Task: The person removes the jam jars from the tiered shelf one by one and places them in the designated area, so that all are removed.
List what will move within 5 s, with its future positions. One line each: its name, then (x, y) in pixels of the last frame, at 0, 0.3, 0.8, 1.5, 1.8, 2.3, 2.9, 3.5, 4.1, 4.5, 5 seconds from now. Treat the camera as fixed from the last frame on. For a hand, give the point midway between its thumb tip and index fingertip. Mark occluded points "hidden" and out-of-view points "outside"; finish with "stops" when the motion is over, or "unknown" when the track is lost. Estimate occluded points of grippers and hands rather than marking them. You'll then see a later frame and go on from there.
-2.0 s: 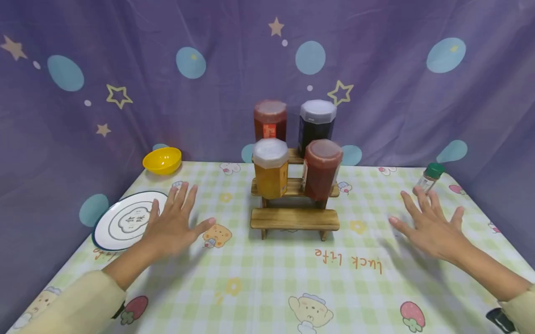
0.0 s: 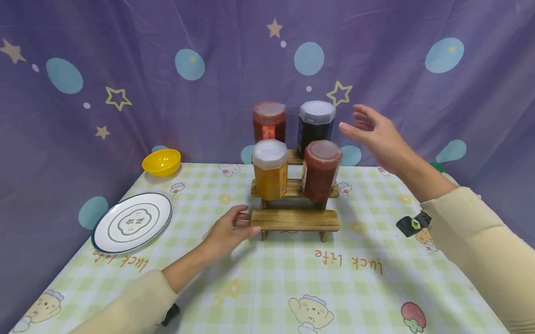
dark jam jar with pale lid: (315, 127) (315, 127) (316, 127) (321, 124) (336, 120) (366, 127) (380, 152) (370, 180) (366, 192) stops
right hand: (340, 116) (320, 110) (305, 112) (310, 109) (326, 102) (357, 108) (373, 133) (363, 165) (357, 177) stops

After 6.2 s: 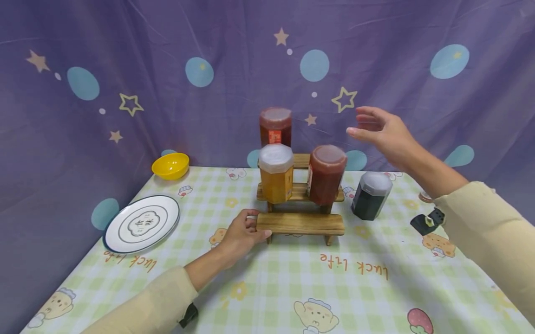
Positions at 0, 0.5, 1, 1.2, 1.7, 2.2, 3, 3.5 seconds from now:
red jam jar with orange label: (276, 128) (276, 128) (276, 128) (276, 128) (276, 128) (275, 127) (277, 128) (300, 114)
right hand: (345, 120) (320, 113) (293, 109) (284, 108) (268, 112) (262, 117) (263, 120) (288, 98)

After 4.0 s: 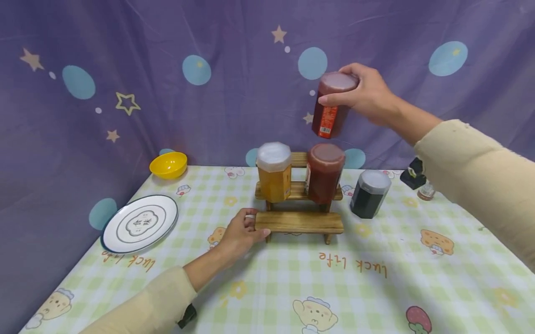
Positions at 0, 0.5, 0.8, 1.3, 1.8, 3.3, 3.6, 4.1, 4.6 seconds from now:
red jam jar with orange label: (333, 105) (369, 109) (388, 119) (427, 147) (434, 174) (417, 200) stops
right hand: (322, 87) (359, 90) (382, 98) (421, 126) (427, 155) (413, 184) (414, 175) (389, 160) (365, 158)

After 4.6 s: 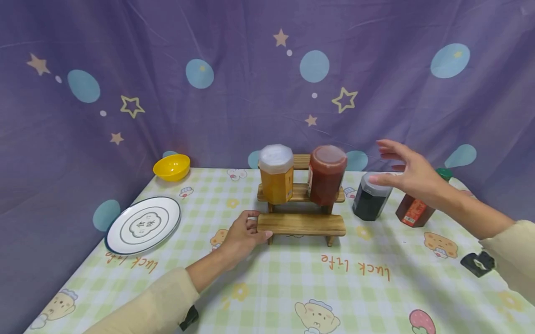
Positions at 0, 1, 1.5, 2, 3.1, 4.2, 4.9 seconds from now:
red jam jar with white label: (327, 175) (326, 175) (326, 176) (333, 170) (386, 197) (385, 223) (386, 224)
right hand: (366, 159) (314, 161) (313, 163) (319, 158) (379, 185) (378, 213) (379, 213)

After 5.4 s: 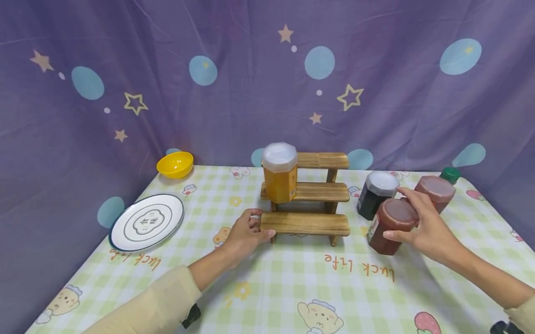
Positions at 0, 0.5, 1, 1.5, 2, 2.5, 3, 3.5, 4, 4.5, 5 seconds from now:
yellow jam jar with pale lid: (280, 173) (280, 173) (280, 173) (280, 173) (280, 172) (279, 172) (285, 172) (323, 167) (364, 165) (391, 166) (436, 174)
right hand: (384, 210) (380, 192) (331, 184) (292, 167) (271, 161) (267, 161) (274, 161) (311, 156) (360, 152) (390, 155) (434, 162)

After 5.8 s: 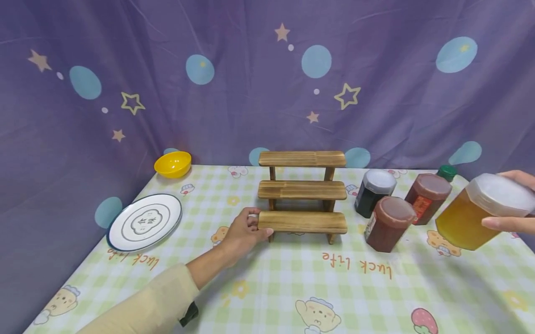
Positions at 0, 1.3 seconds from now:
yellow jam jar with pale lid: (482, 211) (444, 234)
right hand: (479, 199) (449, 218)

